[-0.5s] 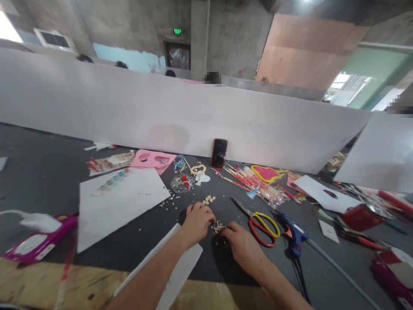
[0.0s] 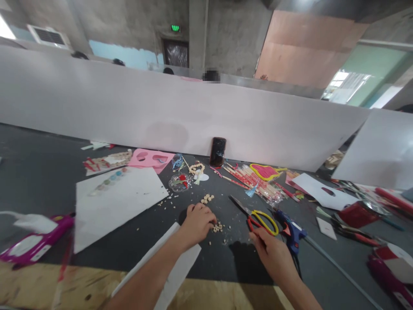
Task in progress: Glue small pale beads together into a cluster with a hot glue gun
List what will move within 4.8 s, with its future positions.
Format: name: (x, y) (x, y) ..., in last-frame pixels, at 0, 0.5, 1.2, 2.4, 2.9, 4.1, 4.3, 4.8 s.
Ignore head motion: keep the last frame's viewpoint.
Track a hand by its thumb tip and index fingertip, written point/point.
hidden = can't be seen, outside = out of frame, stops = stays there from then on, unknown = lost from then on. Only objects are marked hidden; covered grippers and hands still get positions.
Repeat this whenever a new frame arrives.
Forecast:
blue hot glue gun: (292, 230) (292, 230) (292, 230) (292, 230) (292, 230) (289, 243) (284, 229) (267, 206)
small pale bead: hidden hidden hidden hidden hidden (213, 207) (218, 212) (220, 214)
left hand: (213, 224)/(216, 226) (210, 234)/(215, 236) (217, 228)/(217, 233) (217, 219)/(220, 220) (214, 216)/(215, 219) (211, 209)/(215, 204) (215, 213)/(217, 211) (220, 214)/(219, 212)
right hand: (253, 234)/(251, 237) (262, 256)/(254, 245) (259, 265)/(253, 254) (296, 269)/(289, 263) (301, 244)/(303, 248) (283, 257)/(279, 245) (277, 243)/(270, 235) (269, 215)/(262, 216)

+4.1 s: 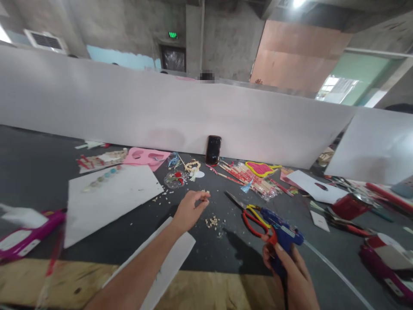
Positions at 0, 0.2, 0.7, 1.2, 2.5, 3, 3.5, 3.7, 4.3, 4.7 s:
blue hot glue gun: (283, 232) (277, 218) (260, 197) (247, 208) (243, 208) stops
small pale bead: (208, 200) (213, 205) (215, 206) (213, 203) (214, 206) stops
left hand: (206, 202)/(210, 197) (210, 206)/(212, 204) (215, 206)/(214, 205) (214, 204)/(213, 201) (216, 208)/(213, 206) stops
right hand: (276, 244)/(272, 234) (270, 230)/(264, 224) (262, 204)/(256, 206) (247, 216)/(241, 219) (243, 218)/(238, 221) (243, 217)/(239, 223) stops

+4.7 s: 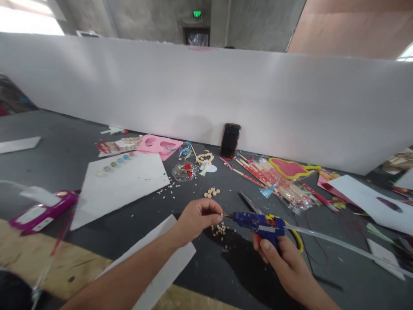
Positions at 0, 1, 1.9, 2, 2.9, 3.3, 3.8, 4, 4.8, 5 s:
blue hot glue gun: (263, 226) (263, 227) (263, 227) (263, 227) (281, 214) (284, 221) stops
small pale bead: (222, 215) (222, 215) (221, 215) (221, 215) (221, 212) (219, 210) (220, 212) (221, 213) (236, 239) (236, 241)
small pale bead: hidden hidden hidden hidden hidden (225, 249) (225, 249) (229, 248) (242, 242) (238, 242)
left hand: (224, 218)/(221, 215) (223, 218)/(221, 214) (223, 218)/(221, 214) (223, 218)/(221, 214) (222, 214)/(220, 212) (221, 211)/(219, 209) (221, 214)/(220, 210) (221, 216)/(221, 212) (239, 244)/(237, 239) (239, 245)/(236, 240)
right hand: (261, 240)/(256, 245) (260, 240)/(255, 244) (262, 241)/(258, 244) (262, 242)/(258, 246) (285, 215)/(285, 226) (288, 218)/(293, 227) (232, 249)/(232, 251) (231, 246)/(228, 249) (246, 245)/(243, 245) (243, 245)/(240, 246)

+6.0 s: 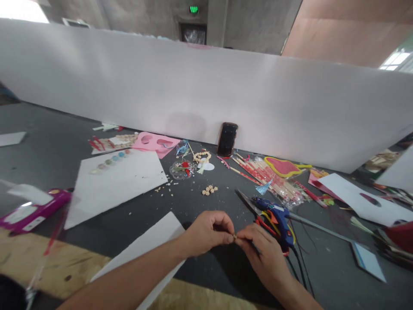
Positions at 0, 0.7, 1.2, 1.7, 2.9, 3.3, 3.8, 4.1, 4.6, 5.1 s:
blue hot glue gun: (278, 214) (278, 214) (278, 214) (278, 215) (286, 205) (274, 209) (275, 209) (275, 209) (271, 214) (265, 217)
small pale bead: (234, 237) (223, 215) (213, 199) (225, 241) (247, 243) stops
small pale bead: (236, 238) (226, 216) (214, 200) (227, 243) (248, 245) stops
left hand: (238, 241)/(233, 235) (226, 218)/(223, 214) (215, 202)/(214, 197) (221, 241)/(227, 243) (219, 222)/(222, 221) (229, 233)/(237, 224) (212, 224)/(216, 227) (215, 230)/(215, 234) (219, 213)/(221, 213) (222, 213)/(222, 210)
right hand: (239, 238)/(236, 242) (241, 241)/(231, 238) (295, 220)/(288, 212) (281, 218)/(288, 228) (285, 210)/(284, 212) (271, 215)/(272, 220) (272, 214)/(269, 217) (271, 213)/(269, 218) (267, 220)/(265, 220) (263, 228)/(260, 227)

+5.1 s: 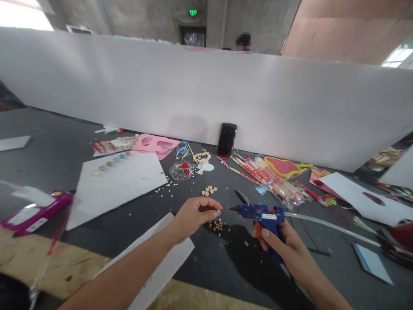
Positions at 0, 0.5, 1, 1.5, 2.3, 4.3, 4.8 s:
right hand: (262, 228)/(259, 227) (258, 232)/(255, 233) stops

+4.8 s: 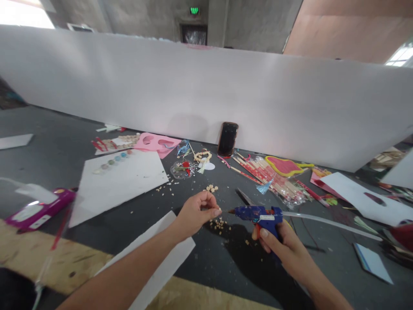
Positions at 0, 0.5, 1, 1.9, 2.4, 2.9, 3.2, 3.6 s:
blue hot glue gun: (263, 218) (286, 211) (287, 218) stops
small pale bead: (247, 241) (247, 241) (247, 241) (241, 239) stops
small pale bead: (248, 243) (248, 243) (248, 243) (242, 240) stops
small pale bead: (220, 211) (223, 218) (224, 220) (235, 237) stops
left hand: (221, 212)/(216, 208) (223, 218)/(219, 214) (224, 220)/(220, 217) (234, 238)/(233, 234) (236, 241)/(235, 237) (234, 242)/(234, 238) (235, 242)/(236, 236) (237, 240)/(234, 231)
right hand: (261, 228)/(259, 231) (288, 207)/(293, 220) (256, 239)/(256, 241) (248, 242)/(243, 243) (243, 243)/(239, 244) (243, 244)/(238, 244) (243, 243)/(238, 245) (243, 246)/(238, 236)

